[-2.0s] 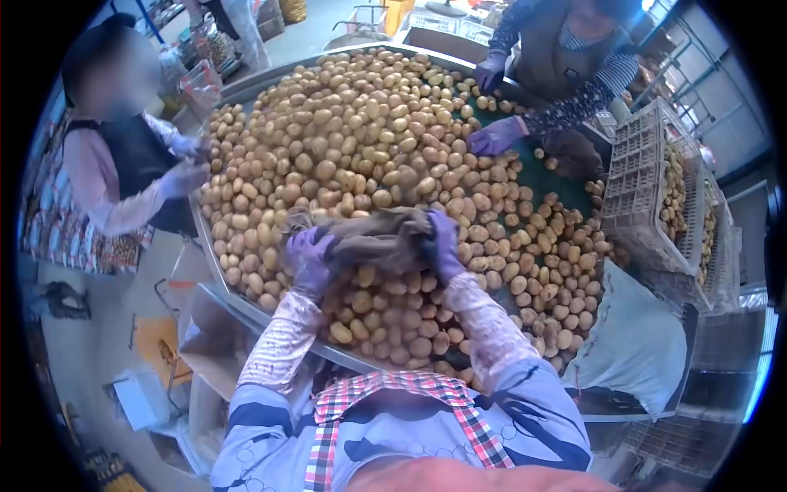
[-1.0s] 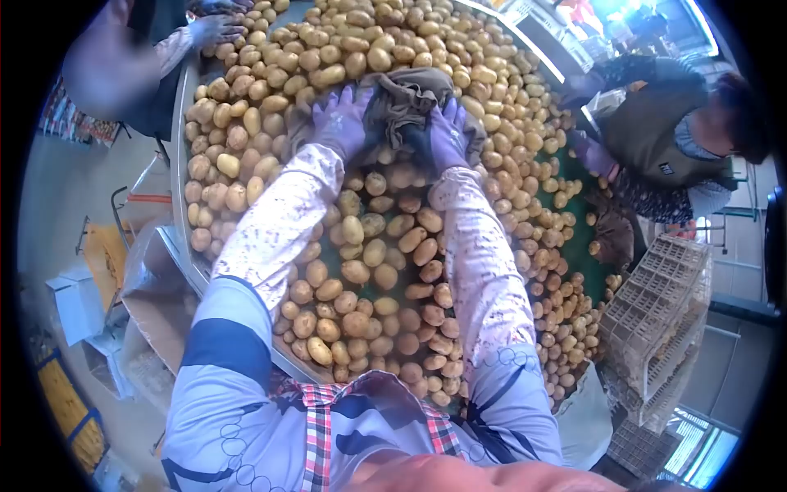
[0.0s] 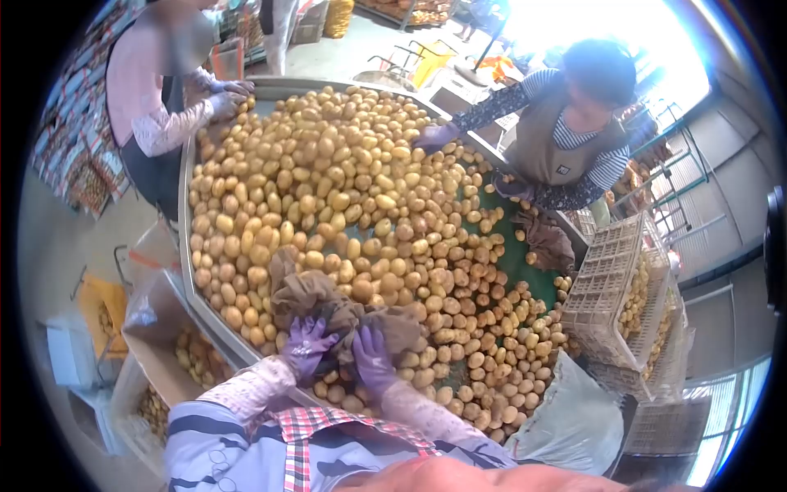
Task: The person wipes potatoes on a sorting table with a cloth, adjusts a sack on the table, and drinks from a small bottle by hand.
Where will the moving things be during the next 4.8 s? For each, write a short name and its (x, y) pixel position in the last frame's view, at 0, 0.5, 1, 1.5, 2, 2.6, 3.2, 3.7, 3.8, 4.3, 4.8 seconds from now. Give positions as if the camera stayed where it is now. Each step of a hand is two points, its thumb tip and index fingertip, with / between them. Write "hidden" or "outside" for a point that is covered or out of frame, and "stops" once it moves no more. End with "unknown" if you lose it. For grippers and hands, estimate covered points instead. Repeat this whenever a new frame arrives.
brown wiping cloth: (341, 320) (351, 226) (363, 337) (339, 296) (349, 258) (347, 345) (309, 313) (322, 327) (333, 342) (319, 333) (319, 333)
left hand: (330, 357)/(334, 336) (334, 238)/(340, 208) (317, 374)/(327, 349) (329, 307)/(329, 273) (329, 260)/(327, 238) (306, 319)/(301, 288) (321, 288)/(320, 270) (315, 328)/(313, 314) (384, 351)/(384, 339) (533, 445)/(536, 437) (543, 414)/(539, 417)
right hand: (357, 356)/(354, 336) (362, 221)/(363, 215) (399, 369)/(411, 350) (359, 304)/(363, 284) (361, 240)/(362, 235) (392, 384)/(390, 372) (335, 314)/(333, 304) (524, 420)/(541, 416) (540, 446)/(557, 444) (523, 460)/(529, 457) (518, 457)/(520, 455)

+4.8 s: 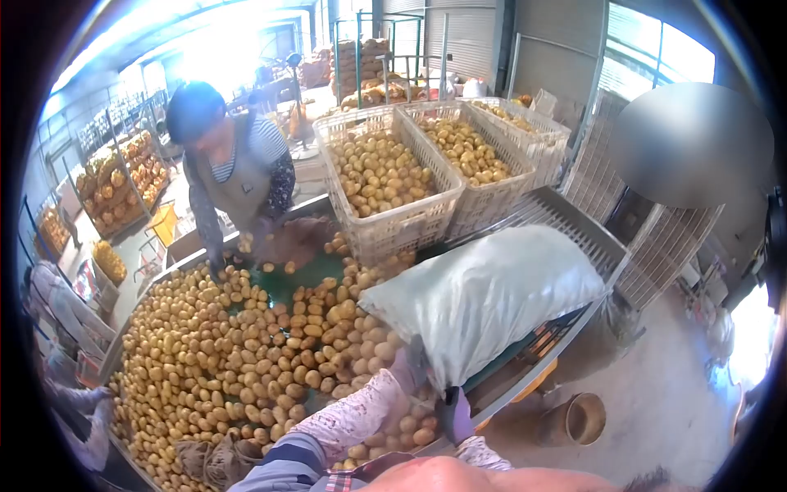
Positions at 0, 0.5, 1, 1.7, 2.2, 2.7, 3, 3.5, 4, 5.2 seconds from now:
pale green woven sack: (486, 295) (487, 296) (457, 341) (298, 379) (324, 366) (309, 377) (311, 365) (337, 396) (328, 406) (343, 395)
left hand: (420, 340)/(428, 342) (437, 361)/(439, 361) (385, 459)/(385, 433) (199, 402)/(203, 394) (209, 390)/(207, 382) (316, 308)/(310, 317) (304, 324)/(302, 326) (251, 427)/(244, 416) (266, 447)/(260, 444) (274, 485)/(277, 483)
right hand: (437, 398)/(445, 391) (438, 418)/(437, 414) (430, 474)/(432, 472) (185, 434)/(189, 424) (375, 303)/(380, 299) (374, 294)/(380, 291) (386, 297)/(393, 292) (378, 347)/(399, 339) (338, 338)/(350, 334) (358, 331)/(366, 327)

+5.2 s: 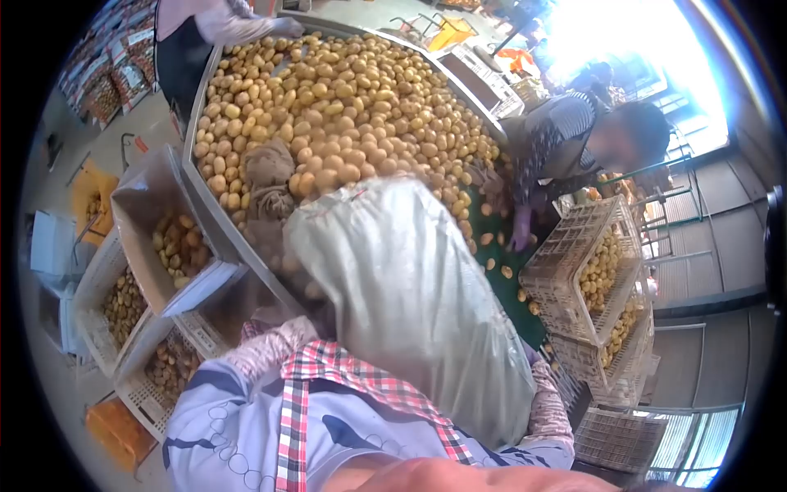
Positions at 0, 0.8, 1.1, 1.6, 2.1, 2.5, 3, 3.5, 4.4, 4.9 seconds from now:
brown wiping cloth: (268, 187) (268, 187) (268, 187) (268, 187) (268, 187) (269, 181) (252, 178) (222, 174) (247, 181) (237, 178)
pale green woven sack: (412, 301) (421, 313) (418, 306) (453, 318) (435, 309) (445, 324) (464, 333) stops
left hand: (345, 313)/(342, 311) (378, 319)/(372, 317) (399, 329)/(393, 324) (419, 345)/(417, 337) (322, 276)/(321, 266) (275, 206)/(282, 167) (239, 149)/(234, 138) (207, 168)/(203, 161) (233, 176)/(213, 153) (227, 171)/(212, 155)
right hand: (512, 326)/(511, 327) (490, 292)/(491, 292) (492, 287)/(493, 287) (516, 331)/(509, 328) (497, 313)/(499, 310) (490, 316)/(512, 298) (333, 288)/(344, 267) (301, 132)/(308, 116) (360, 170)/(379, 133) (341, 86)/(350, 79)

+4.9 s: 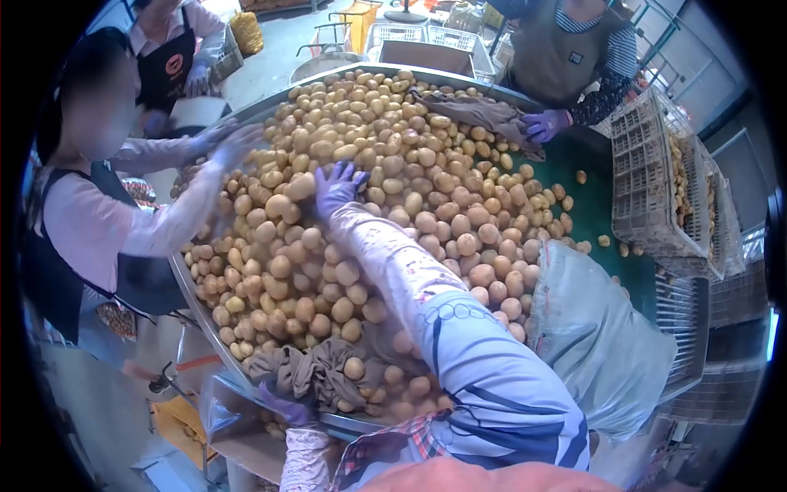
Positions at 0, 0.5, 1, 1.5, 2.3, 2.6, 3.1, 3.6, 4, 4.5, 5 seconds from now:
brown wiping cloth: (310, 371) (314, 375) (318, 372) (318, 373) (488, 411) (525, 371) (433, 341) (395, 263) (405, 322) (438, 360) (400, 290)
left hand: (299, 382)/(267, 372) (310, 383)/(276, 374) (309, 378)/(273, 370) (278, 375)/(270, 365) outside (353, 433)/(315, 408) (394, 357)/(375, 327) (360, 286)/(330, 254) (376, 344)/(365, 325) (435, 406)/(417, 385) (366, 327)/(349, 292)
right hand: (320, 185)/(321, 168) (440, 193)/(450, 172) (394, 234)/(408, 214) (423, 326)/(431, 287) (497, 344)/(474, 324) (600, 347)/(625, 312) (451, 339)/(451, 312) (358, 237)/(359, 212) (411, 344)/(400, 330) (477, 370)/(487, 344) (387, 323)/(380, 300)

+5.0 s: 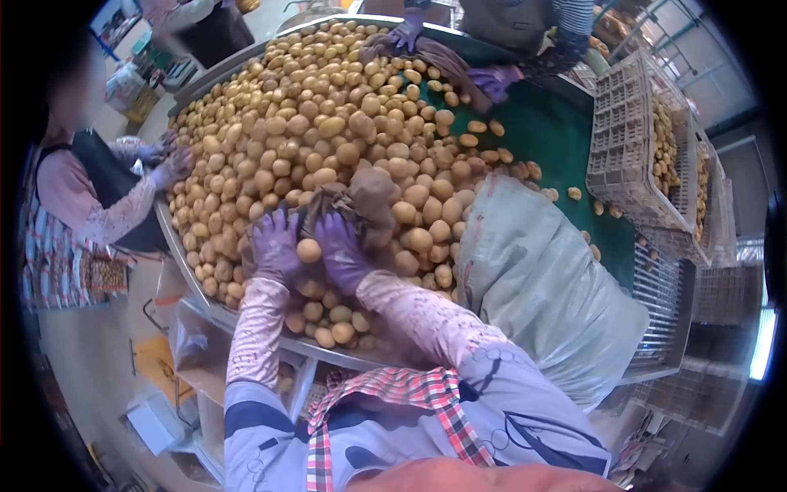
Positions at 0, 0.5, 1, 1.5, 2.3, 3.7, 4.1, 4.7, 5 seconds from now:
brown wiping cloth: (338, 212) (339, 239) (410, 144) (405, 129) (368, 223) (380, 192) (422, 191) (399, 145) (394, 168)
left hand: (306, 247)/(293, 213) (323, 287)/(312, 247) (307, 167)/(298, 151) (393, 124)/(385, 102) (356, 221)/(351, 218) (378, 186)/(364, 168) (379, 214)/(361, 184) (390, 151)/(376, 117) (380, 183)/(376, 155)
right hand: (322, 242)/(317, 219) (366, 247)/(361, 238) (465, 83)/(473, 53) (411, 135)/(422, 112) (393, 215)/(390, 201) (407, 183)/(405, 167) (483, 142)/(485, 125) (401, 124)/(402, 108) (404, 144)/(402, 138)

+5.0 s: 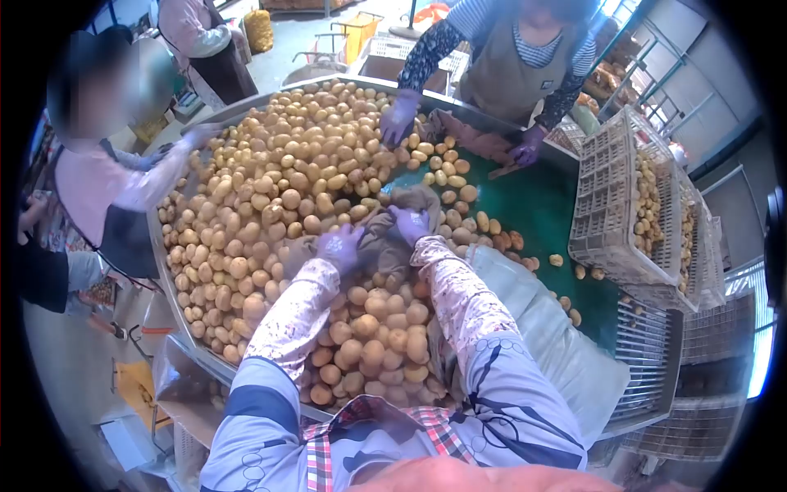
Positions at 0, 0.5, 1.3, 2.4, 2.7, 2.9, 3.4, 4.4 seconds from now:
brown wiping cloth: (379, 239) (348, 315) (348, 220) (346, 320) (333, 269) (337, 243) (326, 302) (331, 236)
left hand: (364, 253)/(362, 225) (335, 359)/(334, 332) (337, 224)/(324, 196) (345, 366)/(340, 335) (334, 302)/(335, 278) (346, 279)/(337, 246) (335, 328)/(334, 320) (315, 250)/(307, 219)
right hand: (390, 215)/(388, 208) (386, 336)/(372, 319) (367, 196)/(372, 187) (362, 337)/(364, 288) (331, 245)/(345, 219) (352, 207)/(361, 197) (361, 283)/(368, 277) (333, 234)/(341, 215)

